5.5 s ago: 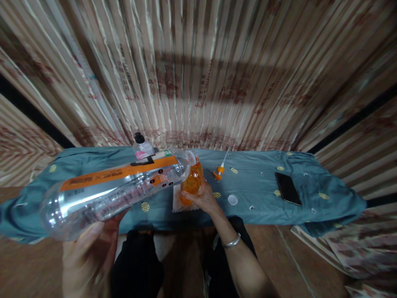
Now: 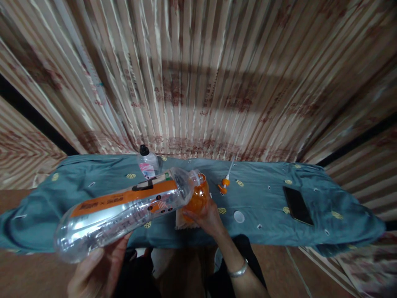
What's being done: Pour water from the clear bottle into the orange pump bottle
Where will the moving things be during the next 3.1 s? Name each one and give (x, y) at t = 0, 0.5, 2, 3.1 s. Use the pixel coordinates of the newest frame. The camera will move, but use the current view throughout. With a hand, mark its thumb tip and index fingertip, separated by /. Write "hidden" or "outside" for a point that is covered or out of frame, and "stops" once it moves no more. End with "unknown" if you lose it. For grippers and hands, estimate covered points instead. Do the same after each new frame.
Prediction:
clear plastic bottle with orange label: (125, 211) (125, 213) (125, 214) (120, 217)
left hand: (109, 233)/(96, 213) (106, 236)/(101, 215) (108, 235)/(104, 217) (112, 240)/(98, 220)
right hand: (184, 211)/(193, 189) (184, 211)/(193, 189) (184, 208)/(194, 180) (181, 209)/(193, 179)

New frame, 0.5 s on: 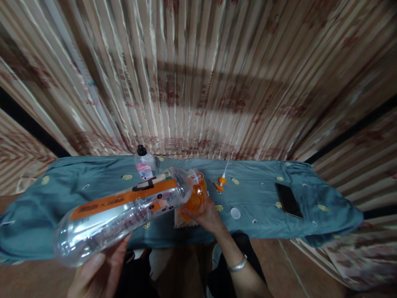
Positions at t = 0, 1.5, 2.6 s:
right hand: (183, 210)/(191, 188) (183, 206)/(192, 179) (180, 208)/(191, 178)

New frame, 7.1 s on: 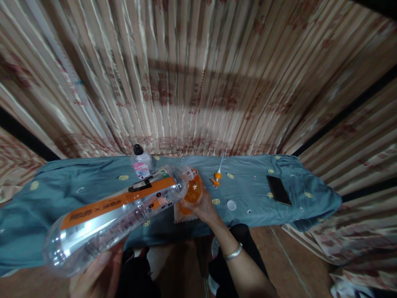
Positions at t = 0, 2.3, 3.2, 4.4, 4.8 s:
left hand: (111, 242)/(97, 241) (112, 242)/(93, 232) (115, 239)/(93, 235) (117, 244)/(95, 243) (118, 243)/(96, 239)

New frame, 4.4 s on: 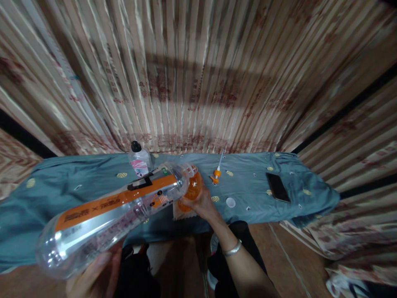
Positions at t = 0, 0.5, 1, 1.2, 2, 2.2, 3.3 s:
left hand: (114, 242)/(92, 240) (115, 241)/(93, 237) (115, 240)/(96, 247) (116, 239)/(96, 231) (114, 243)/(95, 243) (116, 241)/(99, 240) (113, 243)/(92, 237)

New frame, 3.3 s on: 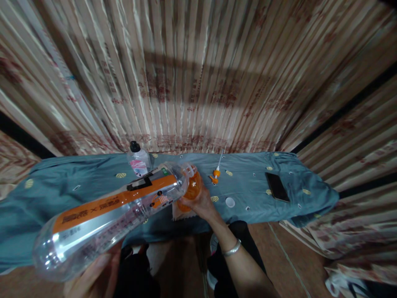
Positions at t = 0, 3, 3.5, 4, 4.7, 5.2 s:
clear plastic bottle with orange label: (113, 218) (115, 217) (118, 217) (119, 213) (126, 208) (126, 211)
left hand: (112, 243)/(90, 238) (110, 241)/(91, 227) (107, 241)/(93, 227) (106, 238)/(98, 231) (109, 239)/(98, 221) (108, 239)/(95, 214)

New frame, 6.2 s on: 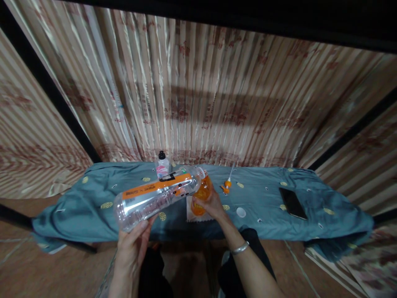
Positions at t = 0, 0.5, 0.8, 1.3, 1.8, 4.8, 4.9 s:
clear plastic bottle with orange label: (156, 199) (157, 199) (157, 199) (155, 200) (155, 200) (150, 204) (150, 204)
left hand: (148, 214)/(136, 198) (148, 214)/(141, 201) (148, 213)/(140, 201) (148, 214)/(139, 199) (147, 215)/(138, 200) (143, 219)/(133, 212) (145, 217)/(133, 209)

